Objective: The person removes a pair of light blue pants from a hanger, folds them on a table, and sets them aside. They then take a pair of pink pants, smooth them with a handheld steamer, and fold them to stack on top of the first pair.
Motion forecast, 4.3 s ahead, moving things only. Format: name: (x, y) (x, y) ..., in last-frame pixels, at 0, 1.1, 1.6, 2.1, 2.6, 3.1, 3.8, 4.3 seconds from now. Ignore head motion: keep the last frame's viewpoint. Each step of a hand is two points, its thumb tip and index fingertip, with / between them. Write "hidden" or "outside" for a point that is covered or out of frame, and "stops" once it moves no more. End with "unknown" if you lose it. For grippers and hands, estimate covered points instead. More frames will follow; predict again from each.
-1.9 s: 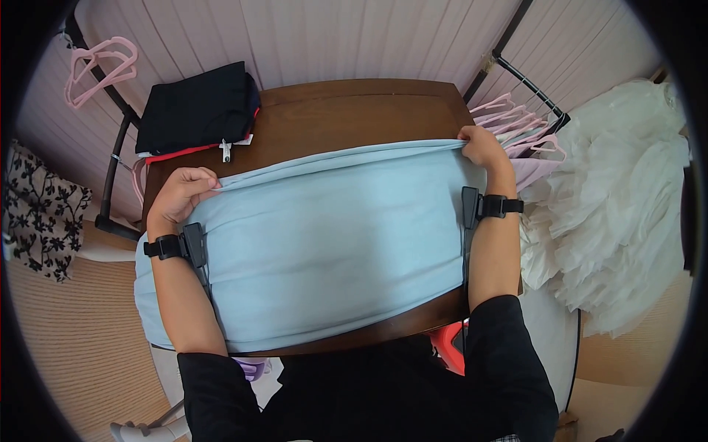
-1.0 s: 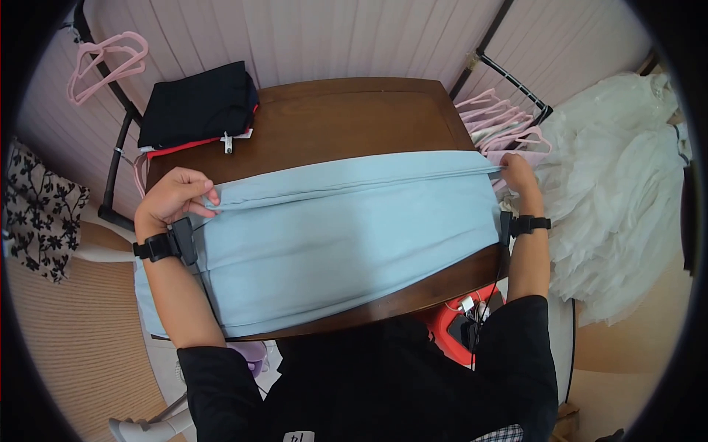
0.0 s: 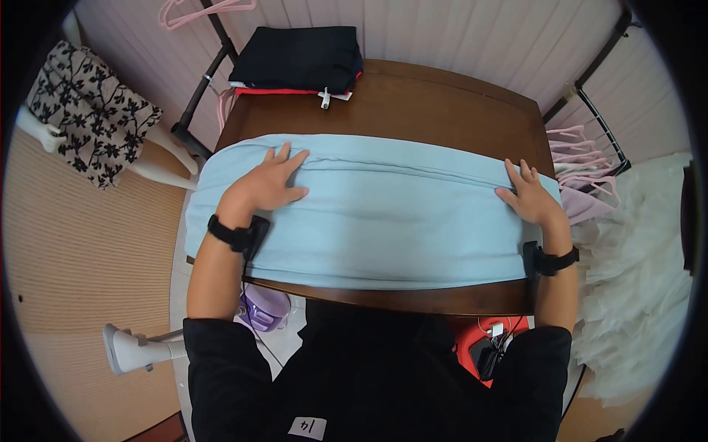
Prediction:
light blue pants: (371, 214) (351, 218) (403, 219) (399, 219) (399, 219) (404, 218) (424, 205) (437, 213)
left hand: (301, 193)/(304, 152) (244, 247)/(223, 209) (392, 175)/(392, 140) (386, 178)/(397, 153) (390, 178)/(404, 161) (389, 175)/(403, 162) (384, 164)/(400, 156) (389, 160)/(401, 154)

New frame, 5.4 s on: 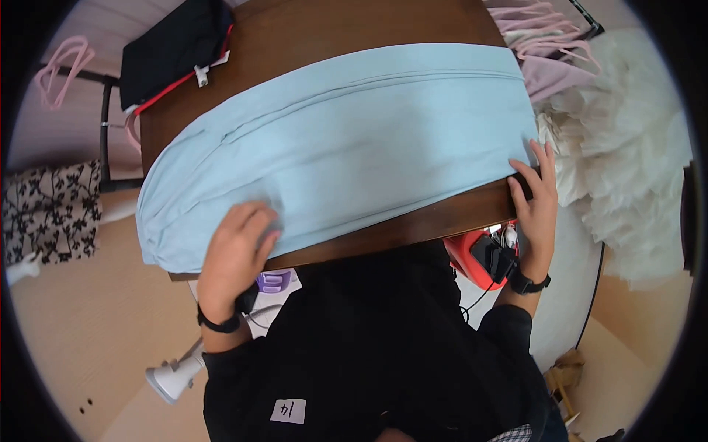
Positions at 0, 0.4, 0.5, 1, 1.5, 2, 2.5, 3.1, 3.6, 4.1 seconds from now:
light blue pants: (337, 149) (307, 167) (300, 172) (269, 185) (278, 178) (318, 163) (332, 157) (335, 152) stops
left hand: (274, 236)/(273, 213) (257, 243)/(254, 234) (251, 243)/(250, 235) (251, 248)/(251, 238) (250, 263)/(247, 256) (258, 269)/(257, 261) (273, 264)/(272, 256) (273, 258)/(271, 253) stops
right hand: (514, 181)/(514, 162) (421, 204)/(416, 188) (405, 211)/(397, 193) (380, 209)/(367, 200) (432, 201)/(414, 191) (547, 165)/(544, 157) (526, 122)/(516, 117) (519, 69)/(506, 67) (548, 88)/(539, 79) (536, 77)/(529, 73)

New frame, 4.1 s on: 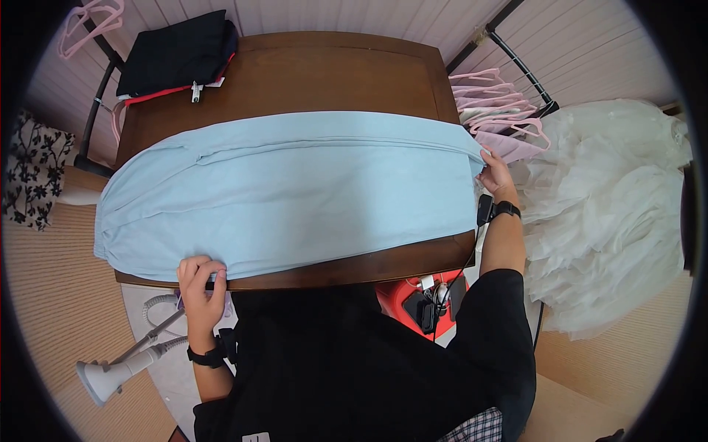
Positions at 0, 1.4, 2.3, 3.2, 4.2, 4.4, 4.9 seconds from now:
light blue pants: (293, 192) (318, 191) (297, 193) (263, 187) (262, 184) (263, 187) (262, 194)
left hand: (221, 273)/(220, 270) (492, 224)/(513, 204) (467, 244)/(475, 228) (399, 124)/(387, 111) (403, 123)/(401, 116) (398, 122)/(394, 121) (392, 118)/(385, 113)
right hand: (482, 150)/(477, 147) (524, 126)/(524, 117) (489, 103)/(495, 85) (451, 218)/(460, 187) (451, 122)/(431, 111) (460, 122)/(445, 115) (430, 224)/(424, 193)

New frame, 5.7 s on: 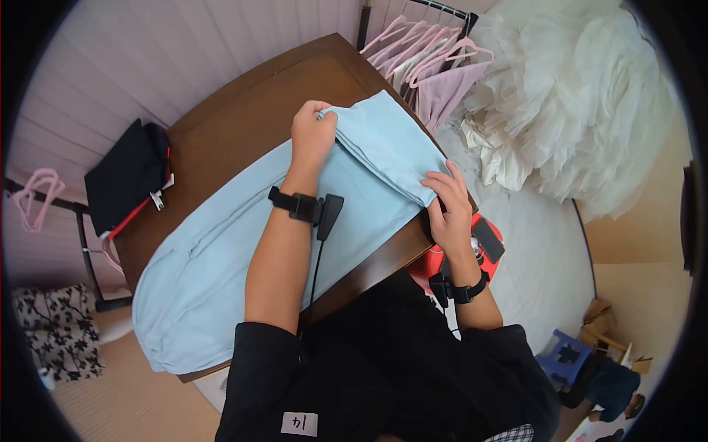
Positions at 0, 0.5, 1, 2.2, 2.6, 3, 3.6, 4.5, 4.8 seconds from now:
light blue pants: (243, 234) (331, 206) (341, 195) (341, 188) (332, 205) (322, 234) (253, 256) (218, 274) (211, 279)
left hand: (334, 111)/(331, 107) (330, 115)/(328, 110) (346, 111)/(342, 105) (346, 112)/(347, 104) (336, 116)/(332, 108) (319, 123)/(317, 114) (327, 130)/(328, 122) (285, 104)/(315, 121) (269, 135)/(285, 128)
right hand: (433, 199)/(423, 185) (421, 206)/(414, 194) (425, 202)/(421, 190) (427, 204)/(424, 196) (427, 207)/(420, 198) (410, 192)/(432, 170) (431, 167)/(446, 146) (337, 255)/(323, 241) (353, 258)/(331, 236)

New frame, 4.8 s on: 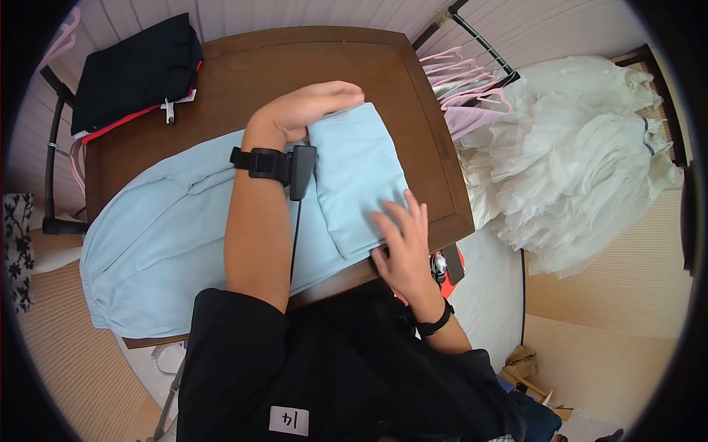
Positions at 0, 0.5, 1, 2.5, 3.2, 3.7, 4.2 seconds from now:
light blue pants: (216, 227) (212, 223) (226, 212) (310, 216) (316, 216) (329, 210) (332, 210)
left hand: (360, 94)/(357, 95) (335, 127)/(348, 106) (366, 109)/(363, 96) (324, 104)/(325, 94) (349, 116)/(345, 110) (395, 109)/(394, 105) (383, 91)/(390, 85)
right hand: (384, 242)/(378, 215) (418, 229)/(413, 205) (418, 232)/(407, 212) (399, 219)/(414, 200) (401, 221)/(415, 201) (444, 205)/(449, 193) (418, 247)/(430, 234)

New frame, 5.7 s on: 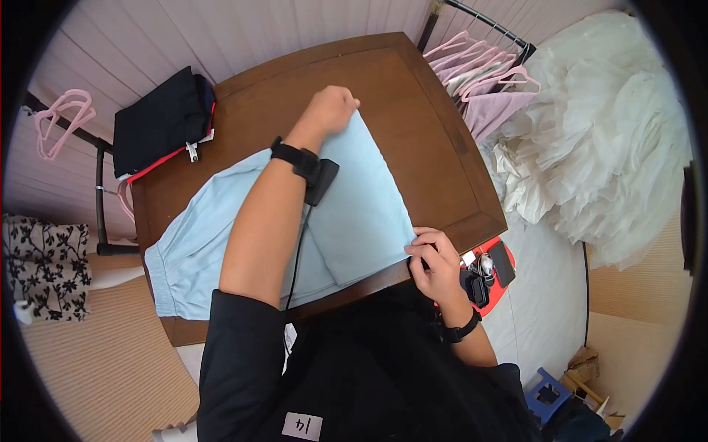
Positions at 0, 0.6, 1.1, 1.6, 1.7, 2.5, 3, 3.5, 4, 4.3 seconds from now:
light blue pants: (312, 227) (286, 233) (281, 231) (276, 240) (274, 241) (278, 235) (270, 245) (223, 267) (238, 246) (254, 220)
left hand: (355, 106)/(345, 112) (299, 150)/(291, 148) (414, 273)/(404, 255) (419, 258)/(409, 252) (417, 259)/(411, 253) (418, 277)/(416, 271) (410, 296)/(410, 289) (258, 324)/(252, 309) (239, 300)/(240, 289) (223, 307)/(223, 303)
right hand: (417, 253)/(412, 250) (407, 248)/(405, 238) (413, 242)/(415, 217) (403, 185)/(397, 156) (384, 167)/(379, 137) (370, 133)/(366, 124) (364, 150)/(356, 133) (252, 160)/(251, 137) (301, 165)/(302, 156) (347, 199)/(342, 179)

